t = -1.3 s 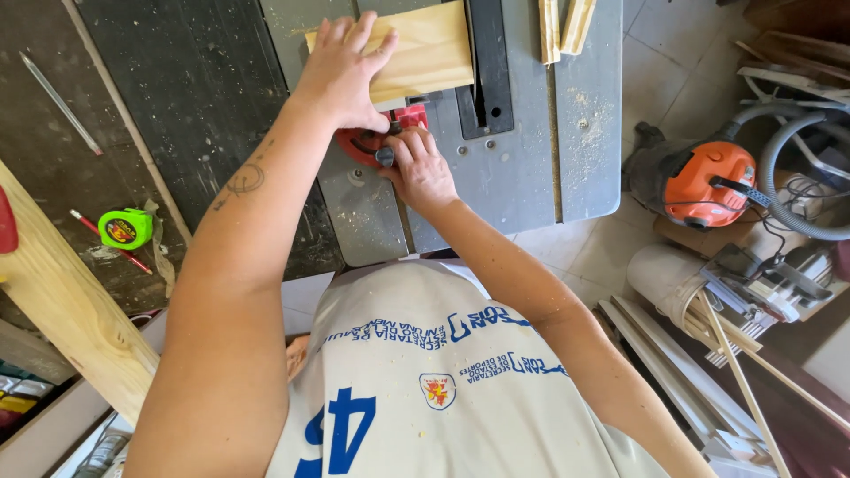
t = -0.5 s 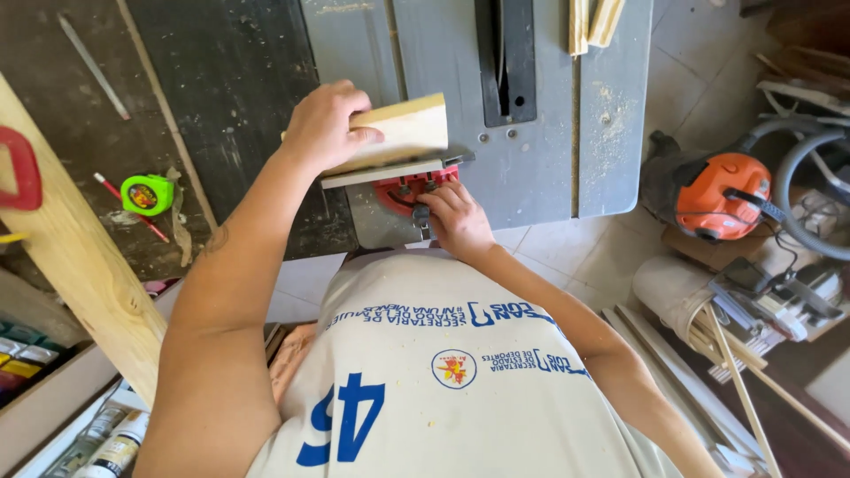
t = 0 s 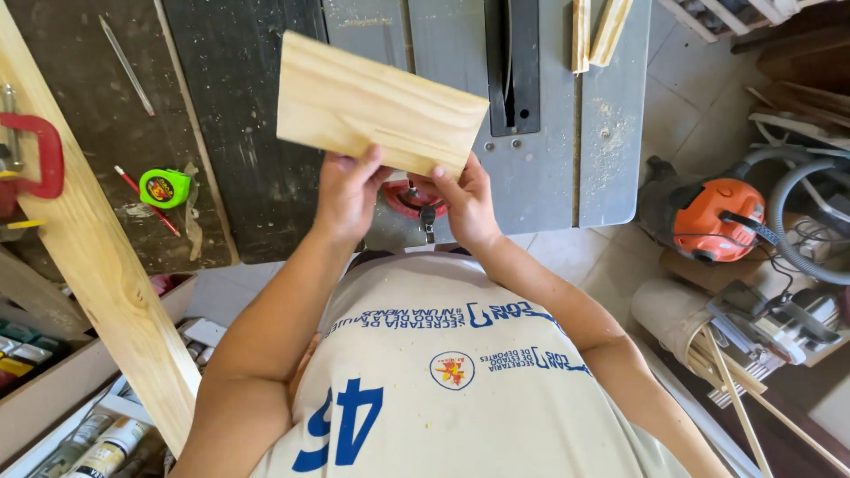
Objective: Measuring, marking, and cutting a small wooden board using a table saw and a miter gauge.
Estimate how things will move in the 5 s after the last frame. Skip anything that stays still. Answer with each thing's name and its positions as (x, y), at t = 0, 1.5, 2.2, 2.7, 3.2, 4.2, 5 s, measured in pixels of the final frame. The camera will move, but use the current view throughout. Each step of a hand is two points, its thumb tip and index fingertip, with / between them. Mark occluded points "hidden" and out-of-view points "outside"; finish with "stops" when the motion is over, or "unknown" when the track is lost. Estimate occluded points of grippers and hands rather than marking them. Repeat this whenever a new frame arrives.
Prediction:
small pine board: (379, 106) (432, 120) (440, 108) (442, 94) (439, 78) (435, 50) (383, 138)
red miter gauge: (417, 194) (420, 182) (420, 170) (417, 160) (414, 144) (411, 120) (427, 191)
left hand: (373, 136)/(355, 116) (429, 175)/(429, 95) (427, 165)/(437, 87) (426, 154)/(436, 75) (425, 140)/(435, 57) (421, 112)/(431, 26) (365, 137)/(352, 109)
right hand: (436, 170)/(438, 151) (420, 222)/(427, 184) (418, 212)/(426, 174) (418, 202)/(425, 163) (416, 189)/(424, 149) (411, 167)/(420, 123) (416, 275)/(415, 277)

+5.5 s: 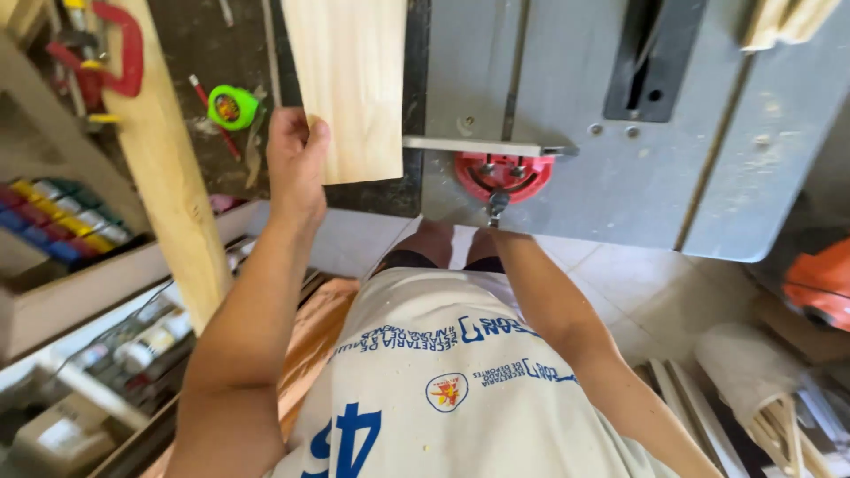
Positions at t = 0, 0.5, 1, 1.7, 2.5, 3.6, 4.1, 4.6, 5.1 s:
small pine board: (348, 73) (302, 125) (268, 145) (330, 187) (369, 306) (574, 364) (532, 378) (511, 369) (514, 353)
left hand: (319, 118)/(310, 116) (293, 174)/(292, 174) (255, 186)/(253, 186) (273, 198)/(285, 206) (329, 333)/(283, 228) (511, 409)/(487, 304) (436, 364)/(460, 281) (417, 351)/(438, 263) (423, 361)/(432, 252)
right hand: (435, 259)/(440, 248) (406, 262)/(406, 253) (381, 239)/(381, 230) (393, 262)/(388, 243) (443, 339)/(486, 293) (722, 418)/(668, 331) (607, 451)/(660, 409) outside/(614, 390) (591, 425)/(624, 345)

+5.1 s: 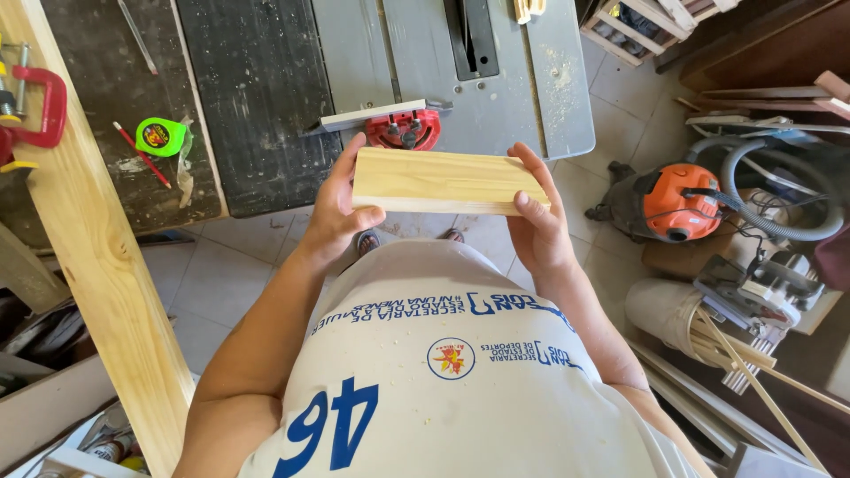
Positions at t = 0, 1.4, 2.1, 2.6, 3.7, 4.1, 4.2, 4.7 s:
small pine board: (449, 182) (437, 168) (443, 170) (436, 165) (420, 168) (450, 176) (480, 176) (726, 228)
left hand: (381, 214)/(361, 138) (372, 209)/(356, 135) (379, 231)/(356, 136) (378, 227)/(347, 137) (383, 238)/(355, 150) (407, 264)/(408, 188) (433, 267)/(443, 195) (663, 293)/(654, 224)
right hand: (519, 194)/(519, 148) (504, 184)/(507, 135) (496, 198)/(536, 120) (489, 200)/(526, 126) (476, 201)/(490, 158) (448, 217)/(474, 158) (450, 230)/(477, 169) (680, 262)/(692, 216)

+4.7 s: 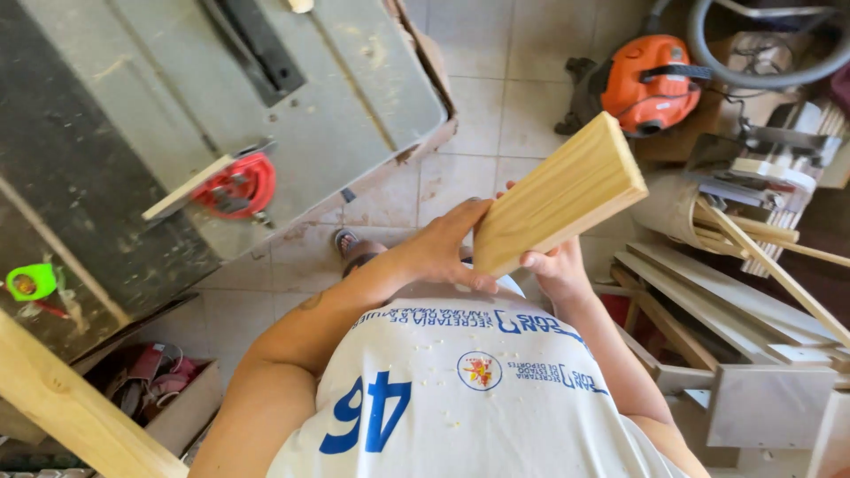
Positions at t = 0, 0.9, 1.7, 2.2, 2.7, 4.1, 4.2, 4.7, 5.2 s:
small pine board: (558, 195) outside outside outside outside outside outside outside outside
pair of small wood offcuts: (301, 4) (301, 4) (301, 4) (301, 4) outside hidden hidden hidden hidden
left hand: (495, 298)/(496, 205) outside outside outside outside outside outside outside outside
right hand: (506, 258)/(521, 189) outside outside outside outside outside outside outside outside

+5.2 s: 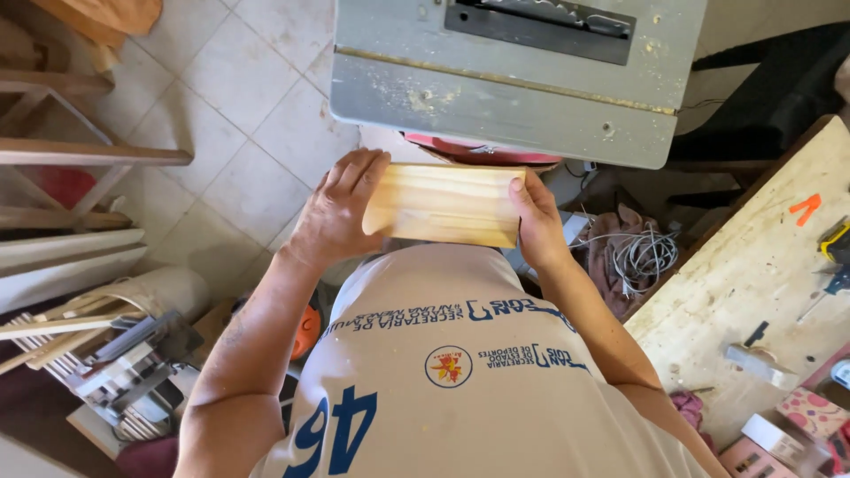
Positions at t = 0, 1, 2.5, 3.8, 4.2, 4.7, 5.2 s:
small pine board: (445, 204) (389, 89) (364, 69) (365, 62) stops
left hand: (385, 230)/(389, 155) (322, 103)/(297, 48) (320, 19)/outside (334, 52)/(396, 72) (325, 54)/(395, 74) stops
right hand: (516, 176)/(497, 169) (461, 117)/(459, 112) (366, 131)/(387, 139) (365, 119)/(368, 135) stops

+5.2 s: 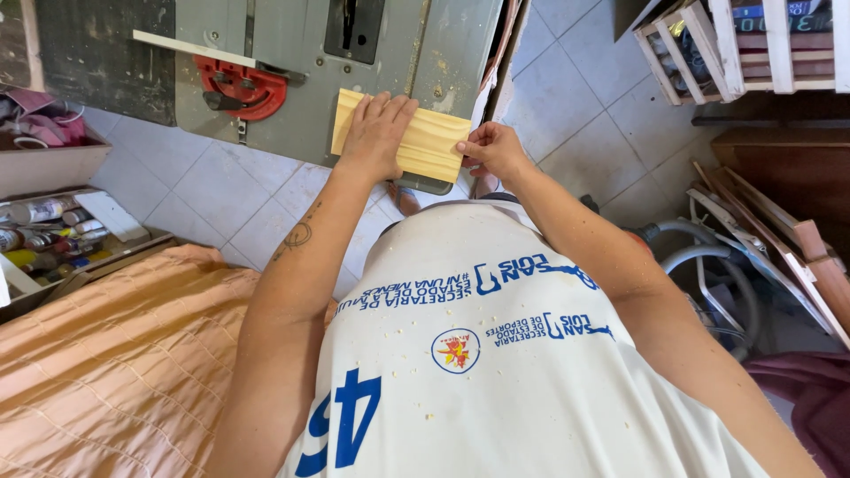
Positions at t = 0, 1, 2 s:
small pine board: (400, 135) (402, 135) (370, 136)
left hand: (391, 174)/(413, 105) (395, 173)/(417, 103) (326, 243)/(320, 227)
right hand: (454, 144)/(468, 142) (458, 142)/(470, 142) (374, 139)/(384, 119)

